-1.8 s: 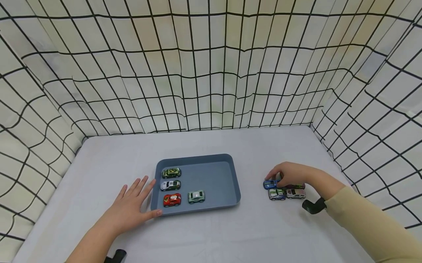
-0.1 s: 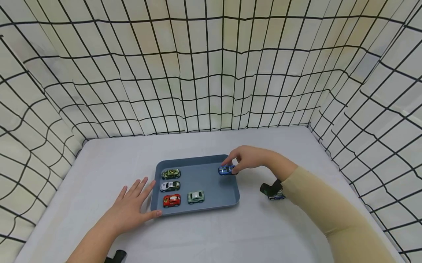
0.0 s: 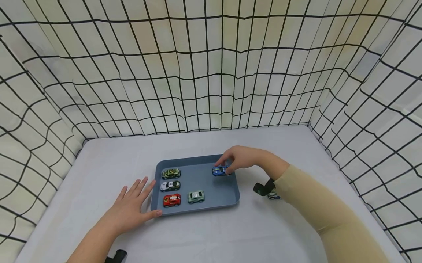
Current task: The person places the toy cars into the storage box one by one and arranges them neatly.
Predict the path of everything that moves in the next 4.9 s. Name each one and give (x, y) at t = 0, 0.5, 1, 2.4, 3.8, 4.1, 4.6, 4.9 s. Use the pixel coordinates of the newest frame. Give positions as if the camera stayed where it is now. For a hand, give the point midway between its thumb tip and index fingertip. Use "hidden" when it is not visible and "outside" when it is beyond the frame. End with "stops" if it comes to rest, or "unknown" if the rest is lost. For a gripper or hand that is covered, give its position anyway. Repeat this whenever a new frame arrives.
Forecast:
blue toy car: (220, 171) (198, 174) (195, 180) (192, 183) stops
right hand: (212, 170) (190, 173) (186, 178) (183, 178) (246, 177) (259, 179) (264, 188) (264, 192)

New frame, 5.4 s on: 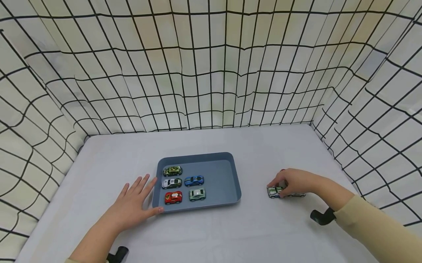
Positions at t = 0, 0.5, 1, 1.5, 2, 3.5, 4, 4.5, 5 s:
white and green striped toy car: (276, 191) (275, 191) (268, 181) (254, 172) (232, 167) (195, 169) stops
right hand: (265, 191) (263, 191) (257, 181) (242, 172) (220, 167) (184, 169) (182, 170) (182, 167) (190, 164)

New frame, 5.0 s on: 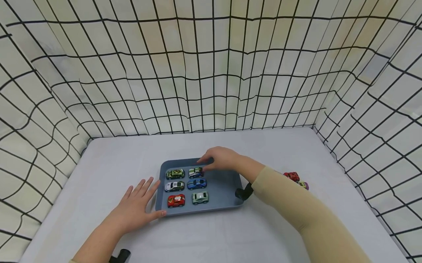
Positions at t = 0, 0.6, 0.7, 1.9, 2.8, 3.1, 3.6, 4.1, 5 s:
red toy car with black markings: (291, 176) hidden hidden (291, 176) (288, 175) (286, 173) (276, 171) (253, 171) (224, 184)
right hand: (193, 167) (232, 164) (237, 165) (280, 175) (277, 174) (274, 172) (264, 170) (241, 171) (212, 184)

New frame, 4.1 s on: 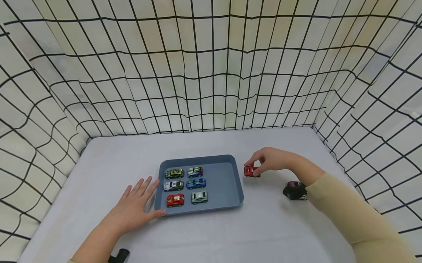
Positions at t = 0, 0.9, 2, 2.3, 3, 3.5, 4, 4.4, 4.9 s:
red toy car with black markings: (252, 171) (223, 184) (221, 192) stops
right hand: (240, 170) (211, 183) (209, 192) (210, 193) (211, 188) (226, 179) (260, 178) (280, 180) (286, 184)

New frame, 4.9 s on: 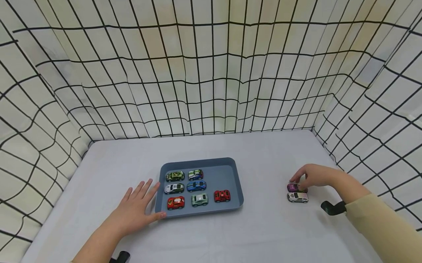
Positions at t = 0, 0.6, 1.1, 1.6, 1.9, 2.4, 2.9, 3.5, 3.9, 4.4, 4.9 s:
purple and yellow toy car: (297, 188) (296, 187) (293, 181) (279, 177) (262, 175) (233, 175) (222, 178) (221, 182) stops
right hand: (286, 186) (284, 188) (281, 182) (267, 177) (251, 175) (222, 175) (211, 177) (210, 182) (207, 179) (210, 175) (231, 170)

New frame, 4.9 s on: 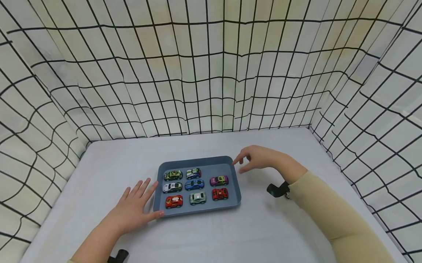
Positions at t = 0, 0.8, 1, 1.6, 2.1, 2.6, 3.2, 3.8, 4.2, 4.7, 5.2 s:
white and pink toy car: (292, 194) (292, 194) (292, 194) (292, 192) (291, 191) (287, 184) (275, 176) (253, 169) (229, 165) (216, 166) (216, 170)
right hand: (229, 168) (270, 181) (276, 187) (282, 195) (282, 193) (277, 186) (265, 176) (243, 170) (219, 166) (207, 166) (207, 170)

